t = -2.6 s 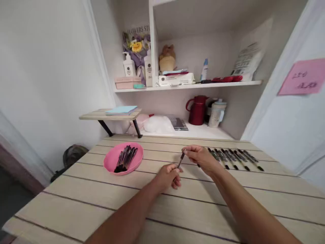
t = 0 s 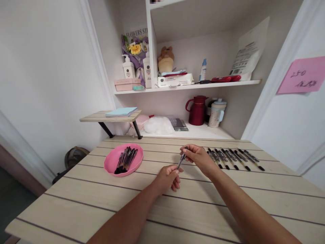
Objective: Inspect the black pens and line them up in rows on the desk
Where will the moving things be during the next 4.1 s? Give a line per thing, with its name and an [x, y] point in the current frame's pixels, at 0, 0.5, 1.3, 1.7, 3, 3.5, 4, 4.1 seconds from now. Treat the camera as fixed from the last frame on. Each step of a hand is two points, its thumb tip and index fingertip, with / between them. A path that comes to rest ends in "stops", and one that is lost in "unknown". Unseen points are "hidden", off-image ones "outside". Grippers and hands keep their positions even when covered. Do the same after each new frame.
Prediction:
black gel pen: [180, 163] [180, 164] [121, 152] [121, 155] hidden hidden hidden hidden
black gel pen: hidden [194, 159] [194, 159] [194, 159] [171, 155] [178, 158] [185, 161] [186, 160]
clear and black pen cap: [183, 155] [184, 155] [123, 146] hidden hidden hidden hidden hidden
left hand: [180, 171]/[183, 173] [179, 171]/[183, 173] [121, 160]/[119, 161] [124, 156]/[122, 161] [177, 157]/[181, 160] [182, 162]/[182, 159] [187, 167]/[190, 165] [188, 168]/[191, 165]
right hand: [183, 150]/[182, 150] [181, 150]/[181, 152] [194, 142]/[191, 145] [200, 141]/[198, 144] [179, 161]/[181, 162] [200, 160]/[201, 161] [196, 143]/[195, 145] [193, 143]/[193, 145]

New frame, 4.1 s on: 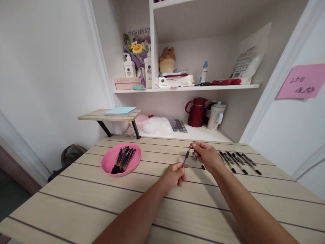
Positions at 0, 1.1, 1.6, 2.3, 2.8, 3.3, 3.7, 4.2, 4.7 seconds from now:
right hand: [192, 144]/[191, 147] [188, 146]/[190, 151] [188, 149]/[188, 151] [188, 150]/[188, 151] [189, 150]/[190, 152] [190, 150]/[189, 152] [189, 150]/[189, 152] [194, 151]/[195, 152] [190, 160]/[189, 160]

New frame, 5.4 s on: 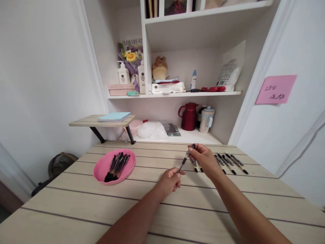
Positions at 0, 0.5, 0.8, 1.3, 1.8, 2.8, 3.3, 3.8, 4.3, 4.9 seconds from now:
black gel pen: [182, 165] [180, 165] [179, 166] [181, 166] [181, 171] [121, 158] hidden hidden hidden hidden
black gel pen: hidden hidden hidden hidden hidden [192, 160] [164, 166] [169, 171] [181, 175] [184, 174]
clear and black pen cap: [192, 148] [184, 155] [184, 155] [185, 157] [182, 156] hidden hidden hidden hidden hidden
left hand: [181, 175]/[185, 176] [180, 173]/[184, 173] [179, 173]/[183, 173] [180, 171]/[183, 175] [183, 174]/[184, 173] [124, 163]/[124, 163] [167, 166]/[170, 170] [170, 168]/[173, 173] [183, 178]/[185, 185] [185, 181]/[187, 187]
right hand: [189, 149]/[189, 149] [181, 157]/[181, 157] [180, 158]/[181, 158] [189, 149]/[183, 151] [185, 153]/[183, 151] [195, 168]/[197, 169] [173, 172]/[175, 177] [195, 164]/[192, 162] [193, 155]/[192, 154] [189, 158]/[189, 158]

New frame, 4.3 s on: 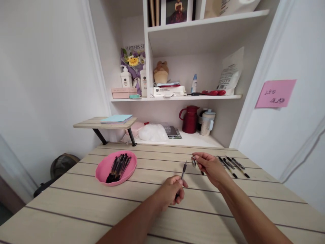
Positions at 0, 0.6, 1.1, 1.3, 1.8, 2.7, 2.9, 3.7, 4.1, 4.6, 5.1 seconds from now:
clear and black pen cap: [193, 161] hidden hidden hidden hidden hidden hidden hidden [189, 149] [185, 164] [185, 166]
right hand: [194, 157]/[192, 156] [190, 160]/[189, 161] [190, 164]/[188, 163] [190, 165]/[188, 166] [190, 165]/[189, 165] [190, 165]/[189, 165] [190, 165]/[188, 166] [189, 161]/[187, 160] [191, 149]/[190, 147] [184, 162]/[184, 159] [184, 165]/[183, 164]

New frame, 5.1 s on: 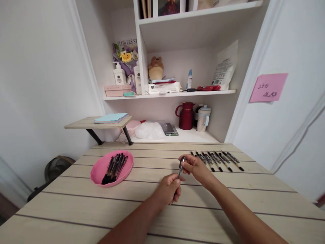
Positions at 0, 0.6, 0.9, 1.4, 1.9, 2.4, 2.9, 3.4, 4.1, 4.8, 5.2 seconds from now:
black gel pen: [179, 174] [160, 154] [112, 158] [123, 158] hidden hidden hidden hidden hidden hidden hidden
black gel pen: [208, 162] [208, 162] [208, 162] [208, 162] [190, 161] [170, 171] [179, 175] [185, 176] stops
clear and black pen cap: [182, 163] [163, 147] [114, 153] hidden hidden hidden hidden hidden hidden hidden hidden
left hand: [181, 180]/[184, 181] [158, 163]/[159, 165] [112, 165]/[112, 169] [122, 158]/[123, 159] [179, 173]/[177, 174] [169, 168]/[171, 171] [179, 174]/[181, 178] [184, 179]/[185, 184] stops
right hand: [180, 163]/[180, 161] [195, 161]/[192, 162] [206, 170]/[204, 174] [208, 168]/[210, 173] [194, 167]/[195, 170] [200, 158]/[200, 161] [200, 162]/[200, 165] [192, 157]/[192, 158] [189, 161]/[192, 164] [189, 161]/[191, 163] [193, 158]/[188, 159]

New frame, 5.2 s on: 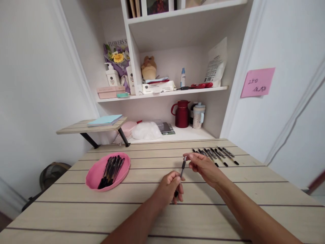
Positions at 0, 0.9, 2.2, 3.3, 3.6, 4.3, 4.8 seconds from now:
clear and black pen cap: [193, 150] [193, 150] [193, 150] [193, 150] [193, 150] [193, 154] [186, 152]
right hand: [189, 156]/[184, 157] [187, 160]/[183, 161] [187, 158]/[184, 160] [188, 160]/[189, 162] [188, 162]/[186, 161] [194, 149]/[196, 151] [187, 158]/[189, 160]

